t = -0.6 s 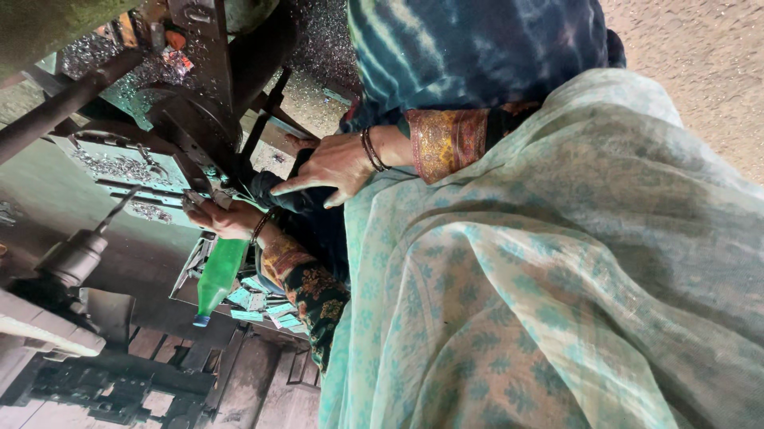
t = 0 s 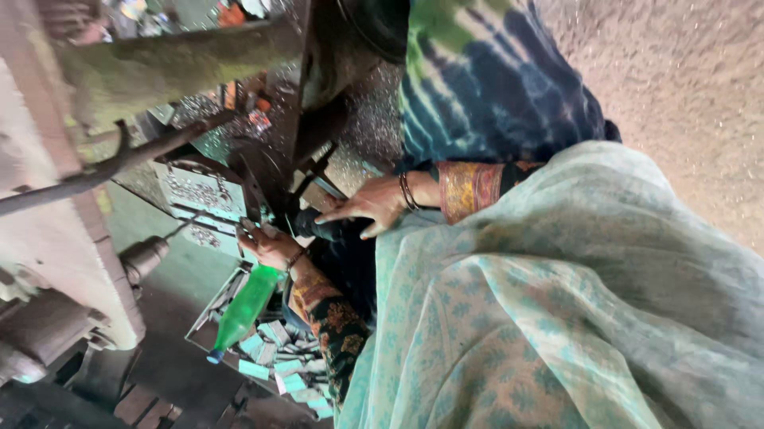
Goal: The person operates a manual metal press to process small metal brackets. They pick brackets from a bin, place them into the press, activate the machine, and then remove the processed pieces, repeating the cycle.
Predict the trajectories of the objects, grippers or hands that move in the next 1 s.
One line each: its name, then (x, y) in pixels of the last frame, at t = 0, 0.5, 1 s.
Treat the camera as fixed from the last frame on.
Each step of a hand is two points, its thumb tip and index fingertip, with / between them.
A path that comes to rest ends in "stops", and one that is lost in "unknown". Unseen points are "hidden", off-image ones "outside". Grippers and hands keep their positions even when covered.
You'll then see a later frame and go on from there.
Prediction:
small metal bracket: (247, 226) (235, 242) (239, 236)
left hand: (262, 226)/(243, 219) (279, 233)/(251, 213) (281, 229)/(255, 216)
right hand: (372, 237)/(317, 218) (373, 229)/(317, 209) (379, 218)/(331, 201)

